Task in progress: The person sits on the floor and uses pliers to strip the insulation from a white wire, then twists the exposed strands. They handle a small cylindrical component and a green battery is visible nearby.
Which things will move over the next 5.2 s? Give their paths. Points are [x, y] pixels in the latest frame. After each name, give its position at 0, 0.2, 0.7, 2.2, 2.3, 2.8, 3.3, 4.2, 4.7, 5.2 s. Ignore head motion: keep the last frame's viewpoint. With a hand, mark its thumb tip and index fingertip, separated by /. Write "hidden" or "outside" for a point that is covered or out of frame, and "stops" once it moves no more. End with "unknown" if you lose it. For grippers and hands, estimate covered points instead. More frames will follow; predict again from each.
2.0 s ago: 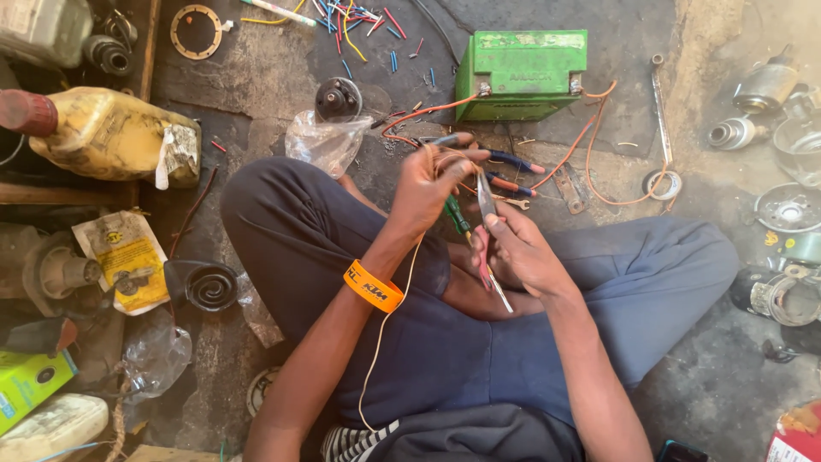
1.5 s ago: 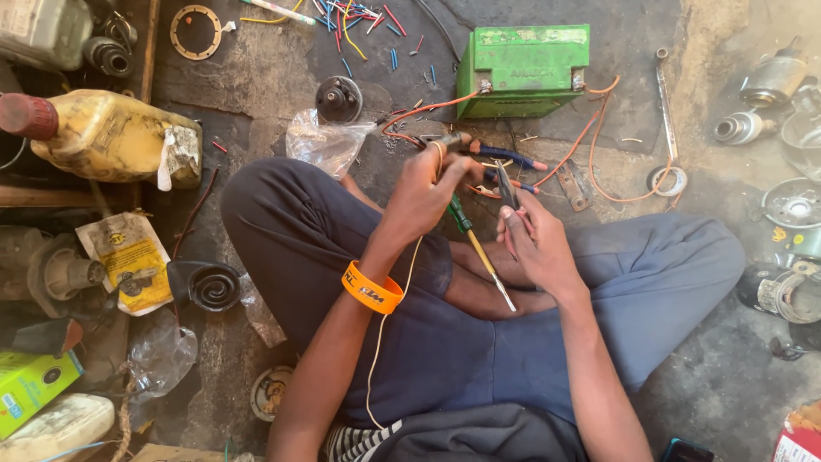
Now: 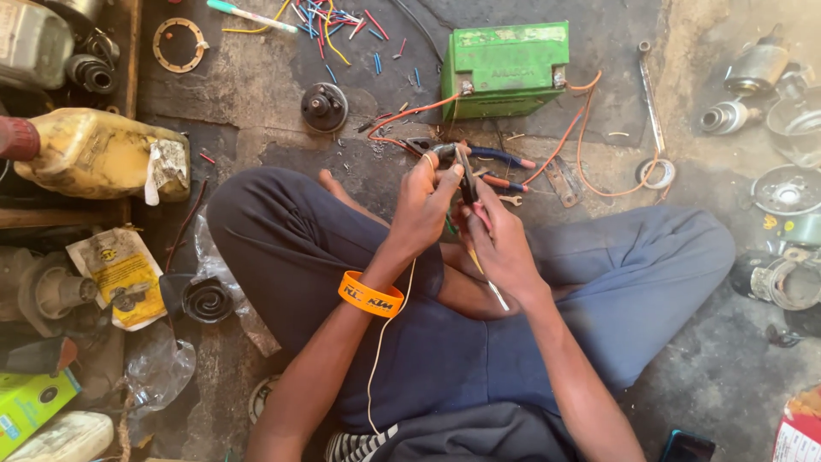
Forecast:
red-handled needle-nose pliers: [470, 190] [474, 186] [480, 181] [495, 187] [495, 187] [518, 181] [595, 175] [499, 198] [507, 183] [553, 169]
thin white wire: [412, 272] [416, 275] [420, 274] [398, 248] [399, 250] [410, 286] [422, 295] [425, 286] [435, 292] [428, 294]
left hand: [456, 168]/[463, 153] [462, 171]/[465, 162] [466, 166]/[468, 166] [418, 153]/[441, 137] [428, 158]/[449, 147] [493, 213]/[486, 230] [504, 232]/[501, 255] [476, 200]/[492, 228] [492, 203]/[498, 245] [509, 231]/[496, 237]
right hand: [470, 213]/[466, 174] [475, 208]/[476, 178] [481, 201]/[493, 171] [492, 209]/[490, 179] [493, 206]/[485, 180] [507, 195]/[513, 202] [596, 184]/[586, 183] [503, 221]/[498, 179] [500, 198]/[497, 178] [544, 180]/[541, 160]

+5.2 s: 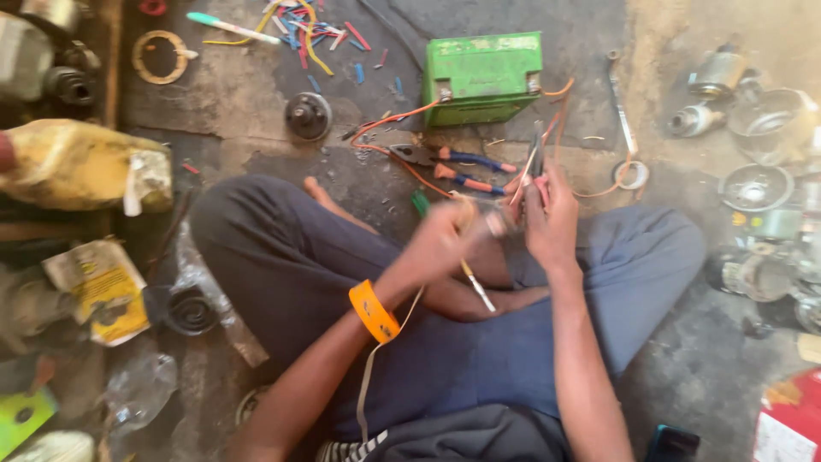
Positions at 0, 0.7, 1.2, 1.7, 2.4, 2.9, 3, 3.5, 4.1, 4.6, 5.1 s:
red-handled needle-nose pliers: [536, 169] [486, 192] [479, 197] [538, 173] [482, 201] [482, 198] [480, 195] [483, 179] [464, 200] [461, 199] [466, 185]
thin white wire: [419, 295] [399, 294] [394, 293] [397, 292] [401, 285] [404, 294] [409, 293] [415, 289] [407, 277] [412, 276] [425, 287]
left hand: [496, 231]/[485, 237] [462, 194]/[459, 212] [466, 200]/[464, 224] [467, 203]/[473, 224] [448, 204]/[461, 219] [457, 198]/[464, 201] [456, 192]/[464, 190] [458, 192]/[475, 189] [430, 164]/[423, 134] [440, 183]/[435, 145] [452, 190]/[456, 164]
right hand: [528, 180]/[524, 161] [482, 208]/[482, 196] [475, 220]/[466, 205] [505, 183]/[511, 198] [478, 217]/[475, 184] [477, 212]/[478, 200] [476, 207]/[479, 195] [473, 196]/[477, 192] [459, 216]/[456, 216] [455, 216]/[450, 211] [461, 207]/[463, 186]

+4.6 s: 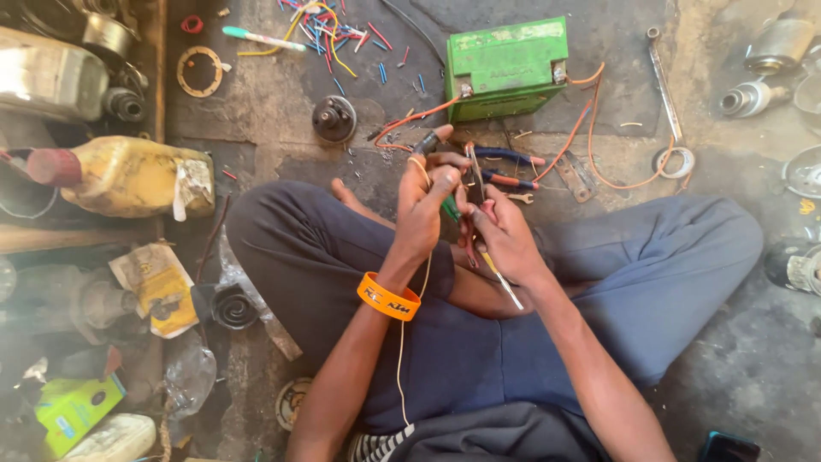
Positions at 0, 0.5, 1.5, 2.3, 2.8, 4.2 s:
red-handled needle-nose pliers: [476, 190] [481, 176] [533, 175] [516, 163] [543, 162] [543, 162]
thin white wire: [427, 269] [441, 280] [434, 262] [435, 263] [435, 268] [432, 286]
left hand: [453, 175]/[447, 136] [465, 181]/[468, 154] [418, 173]/[434, 149] [443, 182]/[457, 160] [462, 195]/[476, 173] [482, 206]/[487, 196]
right hand: [469, 207]/[465, 203] [475, 198]/[477, 176] [529, 185]/[521, 168] [509, 185]/[511, 159] [487, 211]/[478, 197] [497, 205]/[494, 187]

